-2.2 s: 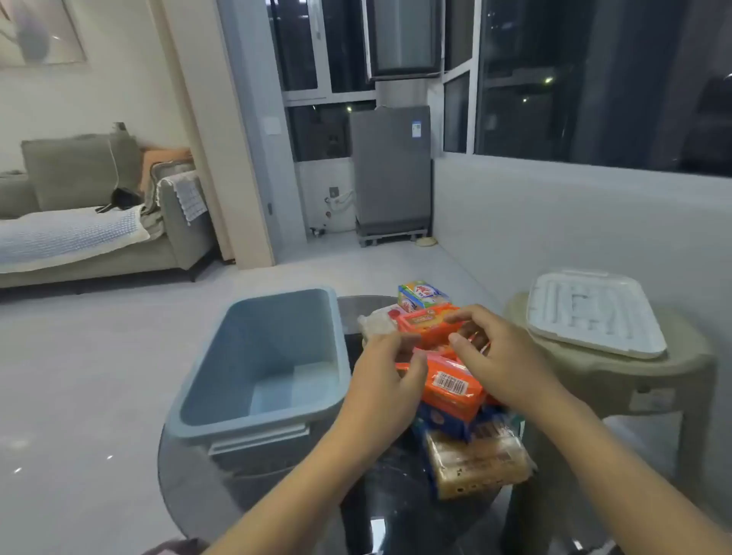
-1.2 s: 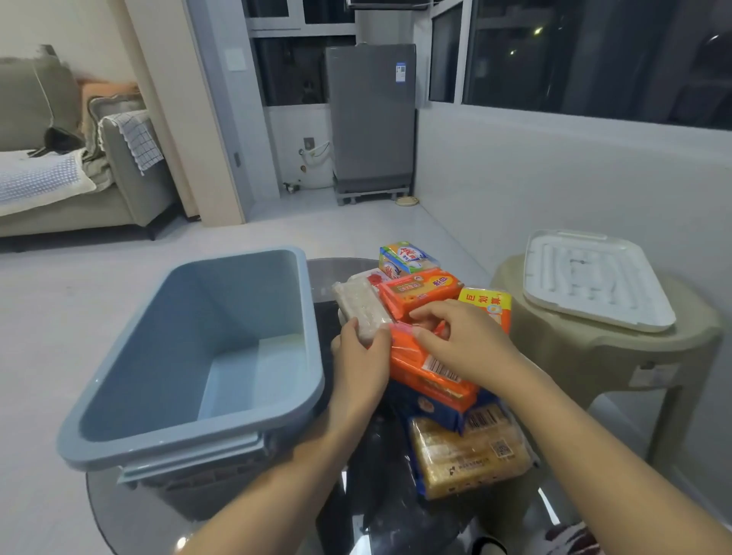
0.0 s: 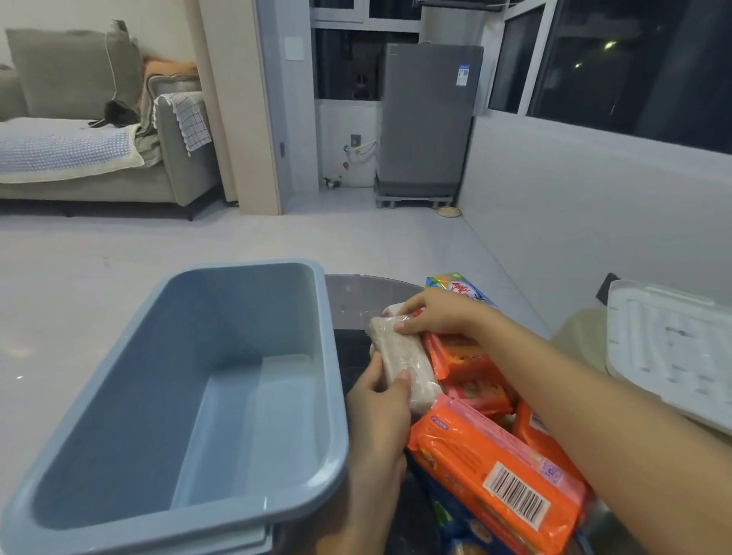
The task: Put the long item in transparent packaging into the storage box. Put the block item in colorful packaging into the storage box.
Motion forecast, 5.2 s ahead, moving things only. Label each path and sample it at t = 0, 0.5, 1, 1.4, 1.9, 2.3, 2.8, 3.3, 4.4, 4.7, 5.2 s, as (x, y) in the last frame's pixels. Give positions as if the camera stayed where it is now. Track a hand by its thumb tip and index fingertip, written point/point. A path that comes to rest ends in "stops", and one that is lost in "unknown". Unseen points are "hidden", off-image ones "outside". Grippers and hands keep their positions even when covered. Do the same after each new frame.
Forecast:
long pale soap in transparent wrap: (404, 360) (423, 327) (412, 264) (231, 283) (244, 357) (244, 370) (263, 366) (300, 361) (293, 375) stops
left hand: (405, 367)/(387, 337) (426, 351)/(402, 303) (404, 301)/(372, 228) (233, 316)/(219, 247) (245, 370)/(247, 335) (246, 383)/(246, 368) (256, 388)/(271, 365) (290, 380)/(306, 359) (447, 270)/(441, 294) (462, 290)/(456, 304) (471, 306)/(464, 306)
right hand: (393, 323)/(391, 318) (407, 278)/(410, 266) (399, 191)/(406, 179) (243, 220)/(262, 206) (257, 316)/(269, 320) (263, 333)/(278, 339) (305, 312)/(339, 273) (323, 299)/(343, 267) (491, 290)/(480, 286) (486, 290)/(484, 293) (482, 295)/(479, 305)

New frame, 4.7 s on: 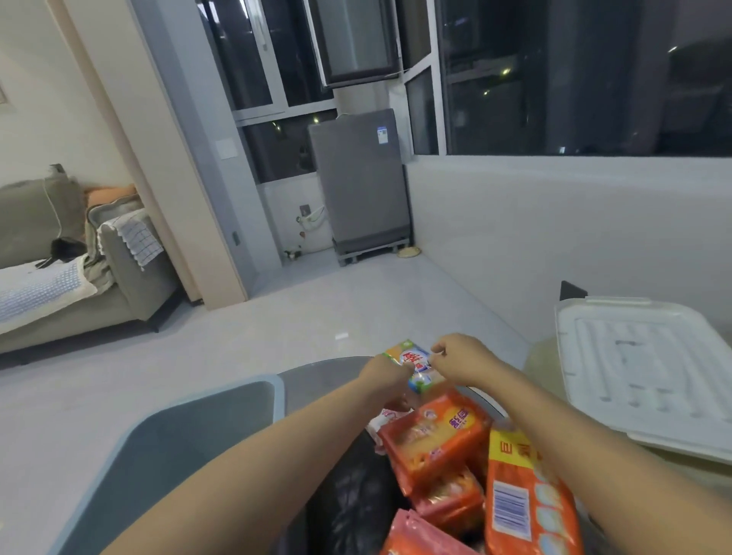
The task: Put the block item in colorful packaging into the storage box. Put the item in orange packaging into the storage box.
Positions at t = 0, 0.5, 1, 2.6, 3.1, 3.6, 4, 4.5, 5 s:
soap block in colorful wrap: (413, 365) (422, 361) (360, 301) (189, 516) (183, 532) outside stops
orange soap pack with pink stripe and barcode: (423, 539) (423, 539) (423, 539) (423, 539) (423, 539) (423, 539) (423, 539) outside outside
left hand: (411, 365)/(408, 383) (426, 377)/(420, 377) (353, 304)/(351, 298) unknown
right hand: (435, 357)/(437, 358) (434, 362)/(436, 370) (369, 302)/(366, 288) (212, 500)/(211, 505) (201, 482)/(209, 491) (202, 453)/(191, 454) (372, 470)/(351, 467) outside/(437, 533) outside

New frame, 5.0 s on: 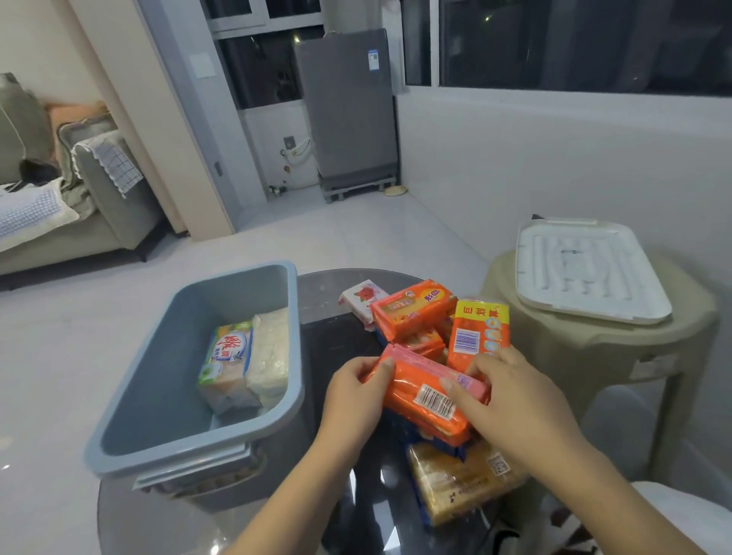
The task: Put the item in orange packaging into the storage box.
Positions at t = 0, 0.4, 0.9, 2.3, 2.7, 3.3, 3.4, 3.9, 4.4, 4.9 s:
orange soap pack with pink stripe and barcode: (427, 392) (433, 390) (450, 331) (407, 289) (376, 268) (257, 301) (253, 303) (268, 307) (273, 305) (266, 301)
orange soap pack with printed logo: (413, 309) (413, 309) (413, 309) (416, 310) (381, 300) (251, 338) (247, 339) (264, 349) (271, 353) (276, 355)
left hand: (389, 354)/(392, 356) (394, 350)/(393, 346) (427, 323)/(417, 319) (381, 283)/(374, 281) (349, 263)/(345, 252) (225, 292)/(247, 311) (220, 291)/(243, 311) (254, 303)/(267, 320) (272, 301)/(269, 327) (271, 286)/(274, 300)
right hand: (440, 375)/(457, 368) (442, 377)/(452, 368) (472, 309)/(473, 276) (430, 269)/(432, 260) (403, 248)/(410, 229) (251, 254)/(263, 235) (244, 257)/(258, 241) (275, 280)/(285, 263) (273, 297)/(286, 263) (300, 296)/(300, 277)

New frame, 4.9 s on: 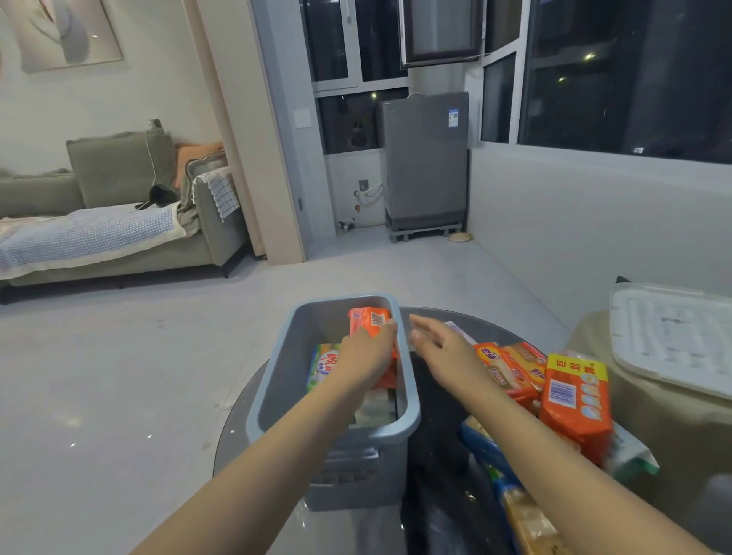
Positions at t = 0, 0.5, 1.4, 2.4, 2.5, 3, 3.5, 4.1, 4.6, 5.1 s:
orange soap pack with printed logo: (385, 377) (366, 377) stops
orange soap pack with yellow band: (576, 402) (576, 402) (584, 388) (369, 334) (344, 340) (303, 379) (314, 403) (318, 428) stops
left hand: (388, 314)/(381, 327) (510, 352)/(496, 339) (553, 378)/(554, 386) (329, 307)/(339, 317) (308, 315)/(317, 327) (277, 372)/(275, 386) (291, 382)/(287, 353) (288, 375)/(291, 355) (283, 378)/(293, 370) (289, 368)/(278, 348)
right hand: (412, 327)/(408, 310) (540, 353)/(523, 343) (588, 356)/(579, 336) (380, 294)/(383, 293) (354, 301)/(359, 298) (305, 346)/(318, 351) (311, 392)/(320, 387) (311, 424)/(315, 415) (306, 418)/(318, 423) (330, 350)/(324, 363)

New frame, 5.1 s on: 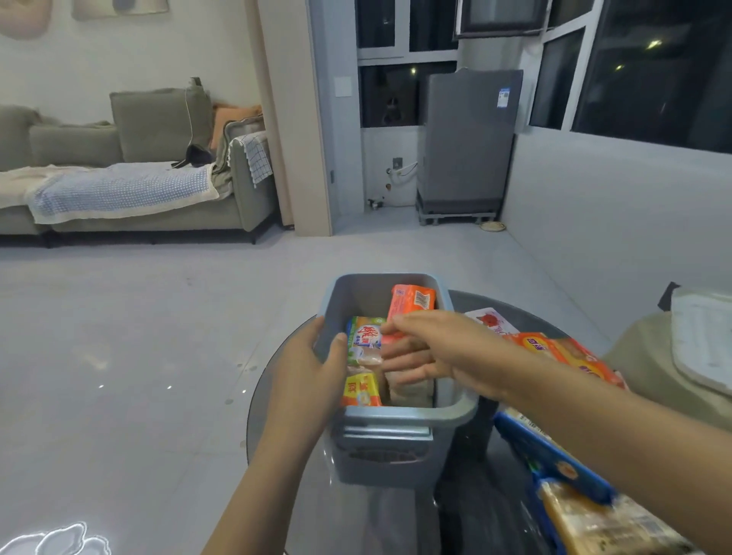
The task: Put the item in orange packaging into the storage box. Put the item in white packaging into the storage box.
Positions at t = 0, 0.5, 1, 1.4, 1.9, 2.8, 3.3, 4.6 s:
white soap pack with red rose: (489, 322) (489, 322) (489, 322) (489, 322) (489, 322) (492, 323) (496, 316) (569, 312)
white soap pack with green print: outside outside outside outside outside (677, 412) (696, 414) outside
yellow soap pack with blue edge: (551, 454) (551, 454) (578, 443) (559, 440) stops
left hand: (340, 333)/(327, 312) (478, 334)/(480, 311) (546, 383)/(538, 360) (531, 404)/(521, 385) (538, 374)/(539, 381) (505, 326)/(487, 334) (529, 323)/(496, 331) (578, 299)/(569, 299)
right hand: (385, 319)/(375, 332) (525, 331)/(503, 336) (580, 390)/(570, 390) (586, 429)/(582, 423) (575, 381)/(587, 376) (590, 408)/(620, 408) (595, 408)/(622, 421) (699, 333)/(661, 346)

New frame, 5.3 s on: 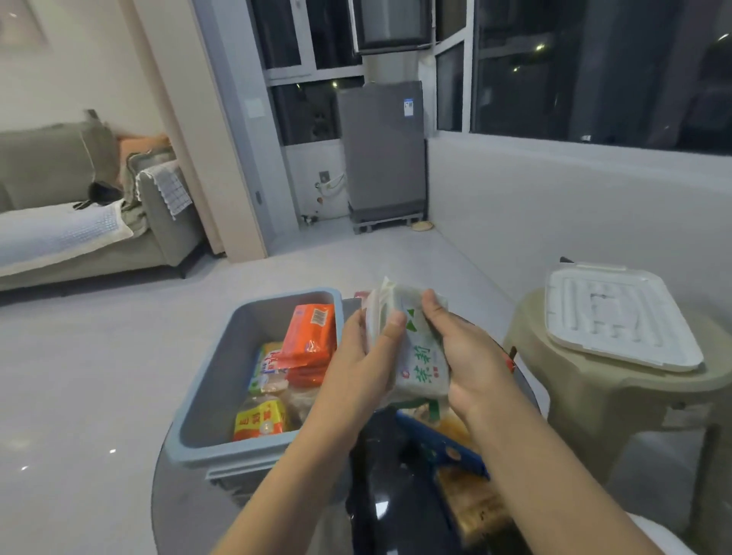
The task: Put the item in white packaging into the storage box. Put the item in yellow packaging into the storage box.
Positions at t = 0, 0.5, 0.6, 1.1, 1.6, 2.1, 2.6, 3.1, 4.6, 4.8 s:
white soap pack with red rose: (371, 315) (254, 319) hidden hidden hidden hidden hidden hidden hidden hidden
white soap pack with green print: (412, 346) (258, 354) (254, 368) (285, 393) (297, 399) (314, 412) (318, 420) (317, 412) stops
yellow soap pack with blue edge: (444, 435) (444, 435) (444, 435) (444, 435) (444, 435) (444, 435) (444, 435) (444, 435) (474, 429) (498, 443)
left hand: (413, 314)/(394, 303) (286, 318)/(307, 334) (283, 334)/(304, 349) (301, 373)/(310, 380) (307, 382)/(315, 398) (319, 415)/(314, 425) (327, 416)/(298, 413) (307, 367)/(296, 393) (447, 401)/(438, 414) (468, 428)/(448, 439)
right hand: (419, 292)/(398, 312) (293, 308)/(299, 332) (285, 324)/(303, 337) (291, 357)/(319, 366) (312, 365)/(305, 349) (316, 359)/(304, 345) (315, 361)/(307, 342) (330, 365)/(318, 341) (469, 406)/(462, 393) (488, 415)/(480, 398)

